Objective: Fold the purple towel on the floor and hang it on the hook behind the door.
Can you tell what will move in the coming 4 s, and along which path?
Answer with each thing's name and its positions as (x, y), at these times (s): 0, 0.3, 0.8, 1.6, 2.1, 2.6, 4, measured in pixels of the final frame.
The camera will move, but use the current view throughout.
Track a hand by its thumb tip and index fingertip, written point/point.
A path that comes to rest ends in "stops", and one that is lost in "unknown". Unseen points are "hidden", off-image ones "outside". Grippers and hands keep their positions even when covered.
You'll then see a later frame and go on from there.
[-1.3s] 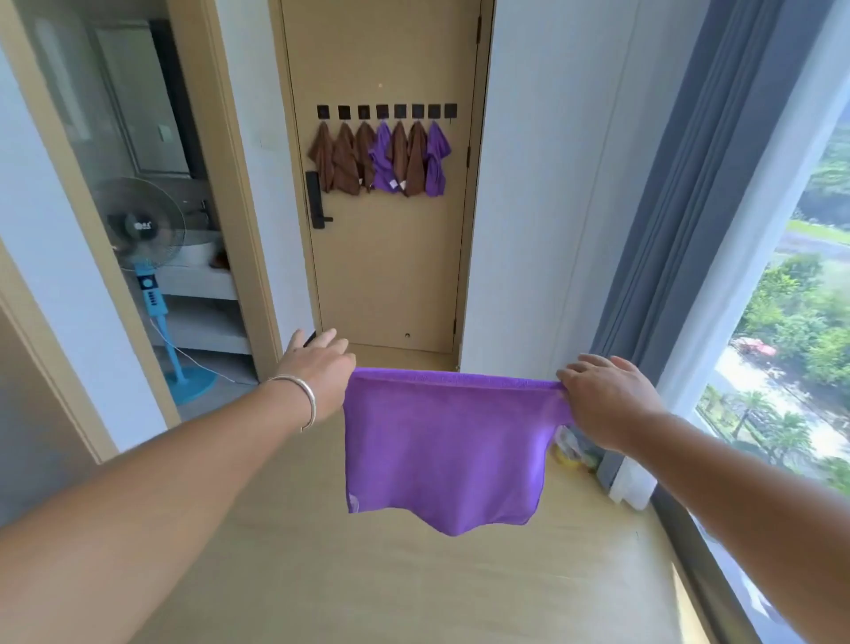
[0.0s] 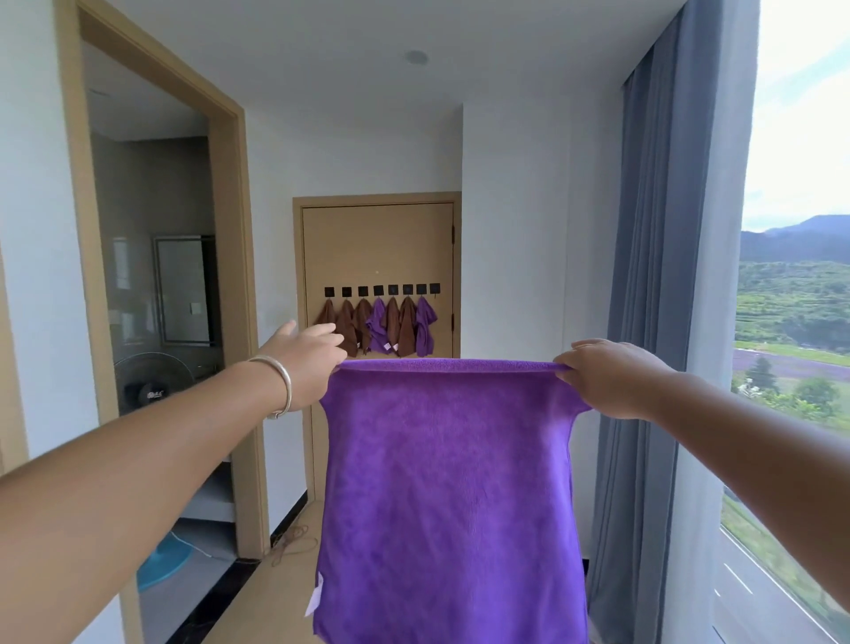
purple towel: (449, 502) (400, 459) (354, 430) (400, 383) (402, 373) (384, 353) (417, 330)
left hand: (316, 360)/(333, 372) (296, 356)/(314, 362) (275, 361)/(284, 369) (343, 334)/(347, 341) (352, 329)/(355, 335) (343, 319)/(346, 324) (394, 310)/(403, 307)
right hand: (556, 364)/(558, 378) (492, 351)/(496, 365) (424, 352)/(428, 362) (445, 333)/(447, 341) (441, 330)/(444, 338) (418, 318)/(420, 324) (444, 306)/(438, 307)

